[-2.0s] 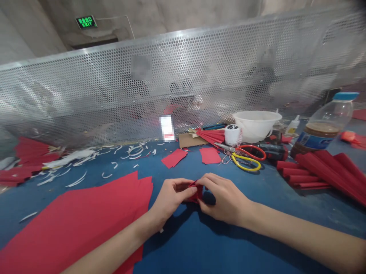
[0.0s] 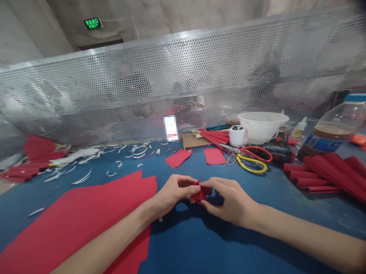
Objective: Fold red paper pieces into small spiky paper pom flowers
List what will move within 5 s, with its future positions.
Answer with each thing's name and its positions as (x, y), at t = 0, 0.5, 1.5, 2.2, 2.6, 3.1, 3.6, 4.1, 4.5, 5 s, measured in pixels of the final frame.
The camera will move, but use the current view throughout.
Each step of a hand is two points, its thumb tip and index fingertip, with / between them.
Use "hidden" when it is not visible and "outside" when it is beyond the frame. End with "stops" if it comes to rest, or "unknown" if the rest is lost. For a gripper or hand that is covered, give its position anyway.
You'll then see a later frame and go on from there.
spiky red paper pom flower: (200, 193) (203, 195) (200, 183) (199, 186) (199, 186) (200, 189) stops
left hand: (201, 188)/(203, 187) (197, 187)/(203, 187) (200, 187)/(200, 177) (204, 196)/(202, 184) (202, 190)/(202, 186) (203, 195)/(203, 188) (201, 198)/(203, 191) (202, 195)/(204, 191) (202, 198)/(204, 194) (205, 195)/(204, 194)
right hand: (204, 202)/(200, 190) (208, 203)/(205, 193) (205, 195)/(201, 180) (204, 196)/(199, 185) (204, 195)/(200, 186) (206, 198)/(200, 189) (204, 202)/(200, 192) (204, 200)/(202, 192) (203, 200)/(202, 194) (203, 201)/(209, 201)

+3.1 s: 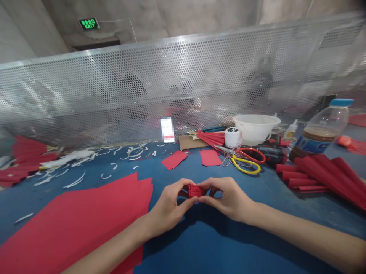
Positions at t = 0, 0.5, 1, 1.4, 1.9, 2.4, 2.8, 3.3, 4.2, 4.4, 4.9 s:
left hand: (198, 197)/(199, 190) (196, 200)/(198, 193) (197, 197)/(199, 193) (198, 200)/(200, 196) (200, 197)/(199, 196) (201, 201)/(201, 200) (199, 202)/(199, 198) (202, 202)/(202, 197) (198, 198)/(197, 181) (194, 191)/(196, 182) (190, 184)/(194, 177)
right hand: (201, 200)/(196, 191) (200, 203)/(196, 194) (199, 202)/(197, 193) (199, 202)/(197, 196) (199, 203)/(204, 203) (200, 207)/(205, 206) (199, 207)/(203, 205) (199, 205)/(203, 202) (198, 208)/(200, 192) (198, 197)/(196, 183) (203, 194)/(216, 202)

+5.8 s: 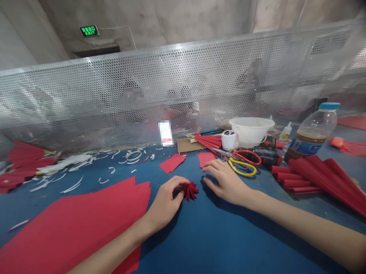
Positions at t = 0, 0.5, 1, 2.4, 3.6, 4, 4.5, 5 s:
spiky red paper pom flower: (190, 190) (190, 190) (190, 189) (194, 193) (197, 194) (196, 194) (195, 196) (197, 198)
left hand: (184, 190)/(192, 185) (187, 189)/(191, 185) (188, 191)/(193, 187) (189, 195)/(195, 196) (194, 200)/(198, 197) (190, 196)/(196, 195) (189, 197)/(192, 200) (194, 202)/(202, 193)
right hand: (205, 180)/(202, 174) (202, 202)/(199, 201) (201, 203)/(197, 200) (202, 192)/(199, 192) (202, 195)/(198, 194) (200, 198)/(198, 195) (202, 199)/(196, 197) (201, 202)/(198, 199)

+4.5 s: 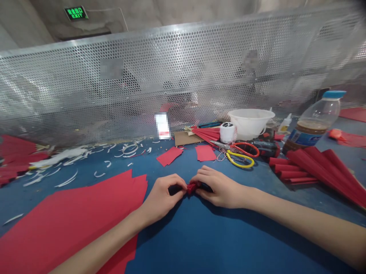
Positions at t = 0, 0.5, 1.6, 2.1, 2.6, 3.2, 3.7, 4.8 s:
spiky red paper pom flower: (192, 188) (193, 190) (190, 188) (192, 189) (192, 188) (195, 189) (199, 193) (188, 188)
left hand: (185, 189)/(189, 192) (190, 194)/(199, 186) (192, 193)/(195, 185) (194, 196)/(193, 188) (197, 198)/(193, 185) (199, 198)/(192, 190) (207, 204)/(202, 194) (195, 185)/(188, 187)
right hand: (198, 191)/(192, 189) (198, 194)/(195, 191) (199, 186)/(193, 185) (196, 183)/(194, 185) (200, 179)/(196, 180) (196, 176)/(203, 179) (198, 177)/(202, 180) (207, 160)/(208, 162)

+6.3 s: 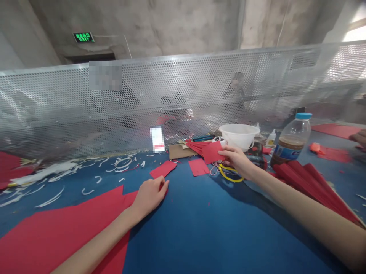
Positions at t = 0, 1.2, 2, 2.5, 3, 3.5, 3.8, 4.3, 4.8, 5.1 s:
spiky red paper pom flower: (165, 187) (165, 189) (159, 192) stops
small red paper rectangle: (213, 152) (200, 168) (191, 203) (194, 215) (192, 211) (192, 204) (192, 212) stops
left hand: (167, 181)/(163, 189) (167, 180)/(160, 188) (190, 202)/(189, 194) (189, 204)/(192, 198) (190, 202)/(190, 197) (183, 196)/(184, 192) (186, 198)/(187, 196) (188, 202)/(186, 193) (186, 201)/(187, 198) (186, 201)/(187, 198)
right hand: (219, 151)/(218, 152) (208, 160)/(209, 163) (191, 186)/(192, 201) (195, 198)/(191, 210) (195, 219)/(199, 220) (190, 197)/(199, 208) (189, 207)/(190, 216) (188, 207)/(187, 215) (188, 207)/(183, 212) (188, 206)/(185, 213)

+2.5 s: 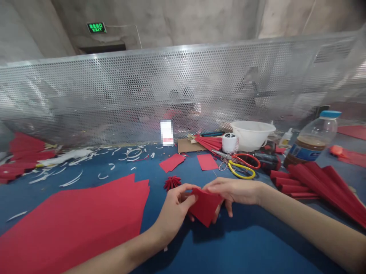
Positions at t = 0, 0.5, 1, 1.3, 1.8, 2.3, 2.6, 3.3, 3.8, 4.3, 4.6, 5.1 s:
small red paper rectangle: (205, 205) (203, 202) (203, 195) (203, 203) (205, 201) (205, 202) (205, 201) (202, 201) (202, 201) (201, 201) (202, 202) (199, 198)
left hand: (200, 195)/(202, 190) (200, 194)/(200, 189) (194, 187)/(194, 184) (196, 190)/(197, 188) (198, 194)/(197, 185) (197, 192)/(197, 190) (197, 192)/(197, 190) (195, 192)/(194, 188) (194, 191)/(194, 187) (195, 191)/(194, 186) (196, 192)/(195, 189) (193, 189)/(193, 185)
right hand: (206, 190)/(201, 201) (206, 209)/(209, 211) (201, 189)/(209, 200) (201, 198)/(201, 207) (199, 198)/(197, 205) (199, 198)/(193, 203) (199, 197)/(195, 204) (200, 188)/(205, 199) (199, 186)/(205, 198) stops

